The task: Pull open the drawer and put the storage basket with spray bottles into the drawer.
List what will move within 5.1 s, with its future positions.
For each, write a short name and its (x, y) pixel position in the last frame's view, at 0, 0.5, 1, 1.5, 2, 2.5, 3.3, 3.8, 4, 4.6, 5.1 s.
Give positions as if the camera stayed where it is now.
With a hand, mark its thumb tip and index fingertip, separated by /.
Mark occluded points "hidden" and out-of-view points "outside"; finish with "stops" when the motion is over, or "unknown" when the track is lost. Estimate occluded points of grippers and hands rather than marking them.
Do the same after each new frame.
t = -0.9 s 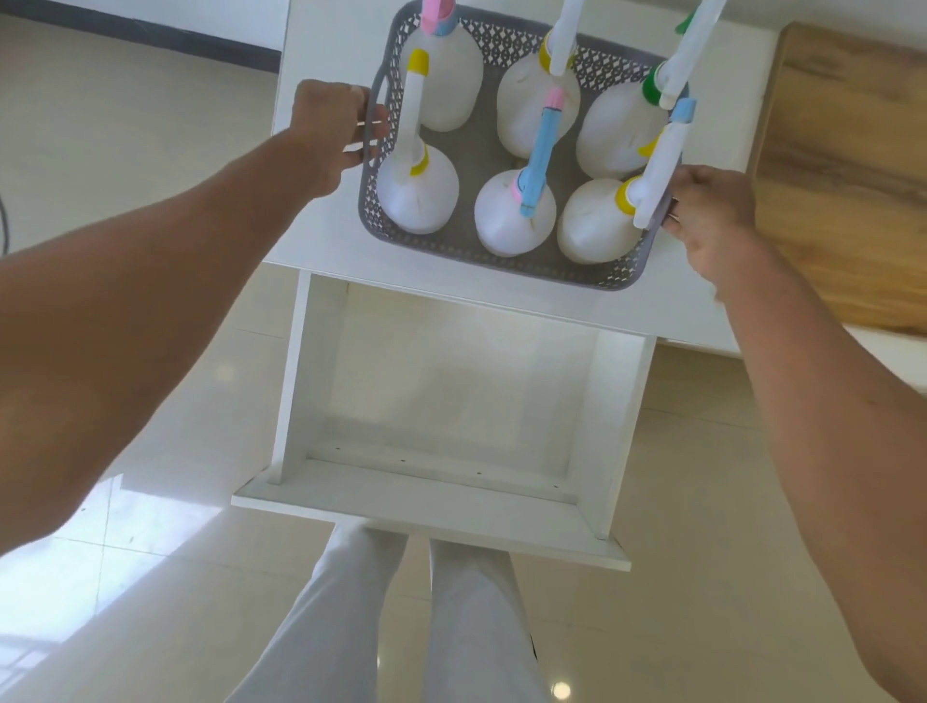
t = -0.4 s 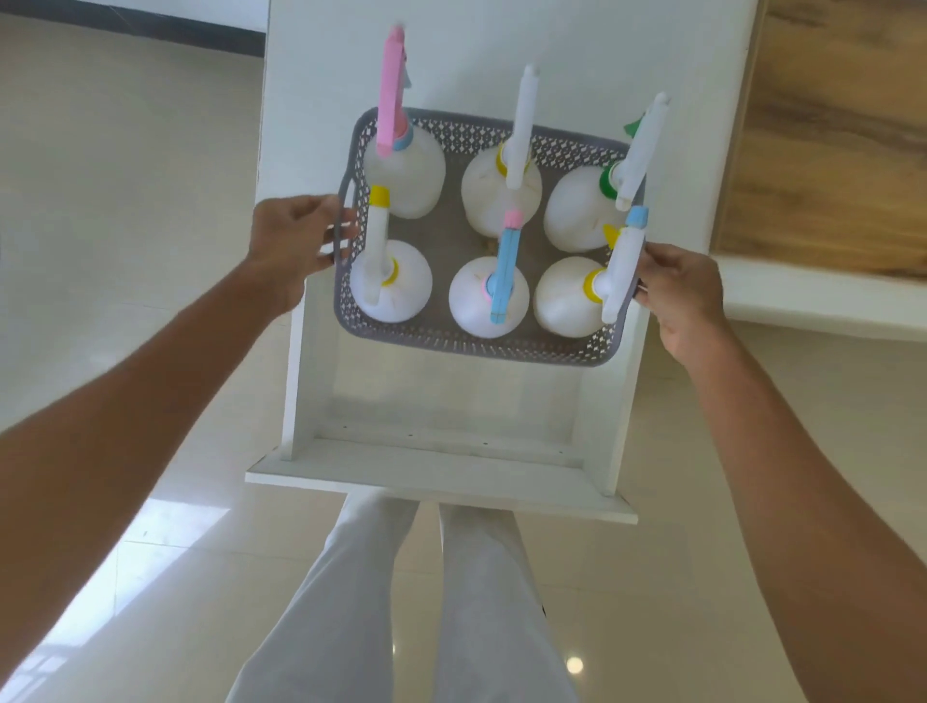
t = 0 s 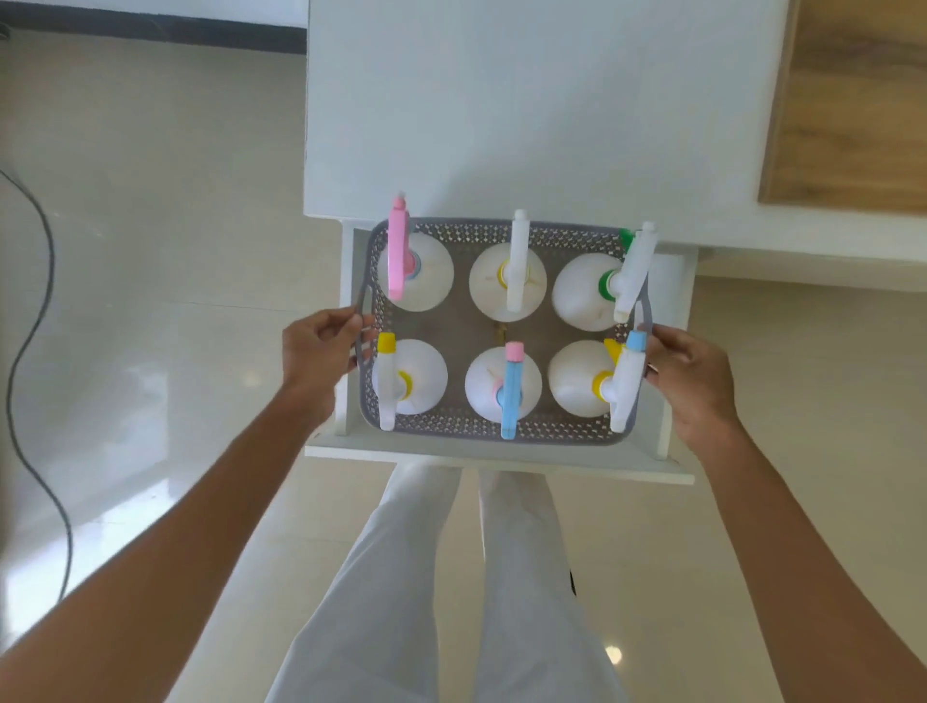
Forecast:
gray basket with spray bottles: (501, 330) (491, 348) (500, 329) (500, 329) (508, 332) (520, 334) (520, 334) (520, 334) (520, 334) (520, 334) hidden
white drawer: (504, 355) (504, 355) (504, 355) (504, 355) (504, 355) (504, 355) (509, 349) (514, 330) (519, 320) (524, 268) (520, 228)
left hand: (356, 323)/(360, 315) (378, 339)/(379, 335) (404, 332)/(406, 328) (411, 339)/(412, 334) (413, 343)/(418, 335) (415, 375)/(417, 372) (381, 453)/(415, 461) (374, 418)/(422, 427) (376, 389)/(424, 399) (380, 296)/(427, 322) (380, 224)/(429, 260)
right hand: (640, 349)/(631, 338) (610, 366)/(602, 354) (606, 346)/(601, 340) (599, 347)/(593, 342) (594, 348)/(590, 344) (594, 409)/(592, 405) (587, 479)/(552, 481) (597, 442)/(556, 449) (604, 410)/(560, 422) (620, 316)/(574, 350) (630, 247)/(579, 286)

